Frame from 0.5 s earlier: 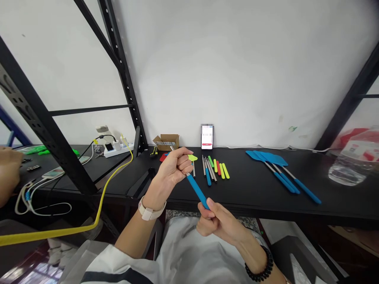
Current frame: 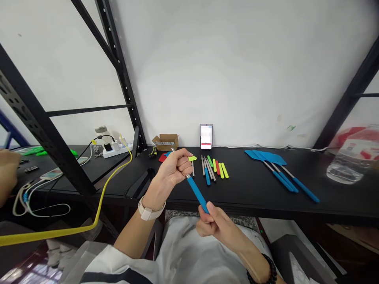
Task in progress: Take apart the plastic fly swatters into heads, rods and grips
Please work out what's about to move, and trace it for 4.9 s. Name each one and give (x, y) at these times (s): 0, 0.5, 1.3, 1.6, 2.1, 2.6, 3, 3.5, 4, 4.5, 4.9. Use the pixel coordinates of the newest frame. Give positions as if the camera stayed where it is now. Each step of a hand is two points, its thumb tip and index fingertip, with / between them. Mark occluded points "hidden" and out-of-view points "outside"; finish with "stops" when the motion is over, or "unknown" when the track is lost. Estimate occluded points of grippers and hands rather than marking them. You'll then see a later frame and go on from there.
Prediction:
metal rod with blue grip: (189, 179) (185, 174) (187, 174) (190, 174) (186, 173) (189, 172) (209, 183) (218, 190) (217, 226) (211, 164) (224, 192)
left hand: (194, 156)/(175, 159) (186, 151)/(167, 156) (191, 155)/(174, 157) (192, 155)/(176, 158) (188, 152)/(171, 155) (191, 152)/(174, 162) (154, 189)/(179, 173) (244, 214)/(220, 202) (224, 257)/(209, 244) (205, 165)/(205, 171) (235, 215)/(218, 203)
right hand: (209, 201)/(212, 223) (203, 199)/(206, 218) (198, 199)/(201, 211) (199, 197)/(202, 207) (195, 197)/(192, 206) (189, 180)/(199, 189) (221, 179)/(224, 181) (229, 173)/(233, 181) (233, 197)/(243, 205) (223, 164)/(232, 169) (222, 166)/(236, 169)

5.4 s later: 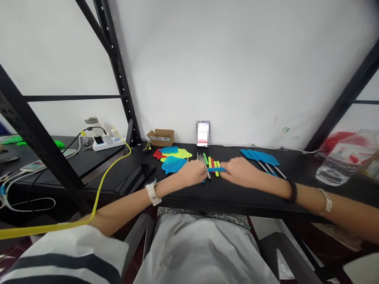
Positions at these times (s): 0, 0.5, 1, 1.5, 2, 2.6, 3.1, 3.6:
metal rod with blue grip: (208, 170) (218, 160) (204, 183) (211, 191) (207, 198) (208, 198) stops
left hand: (204, 173)/(201, 179) (202, 158)/(200, 150) (198, 189)/(200, 189) (203, 187)/(200, 189) (193, 174)/(197, 178) (193, 175)/(195, 179) stops
right hand: (221, 170)/(226, 171) (218, 175)/(212, 179) (224, 183)/(220, 183) (211, 192)/(210, 197) (206, 199)/(197, 200) (209, 197)/(203, 205) stops

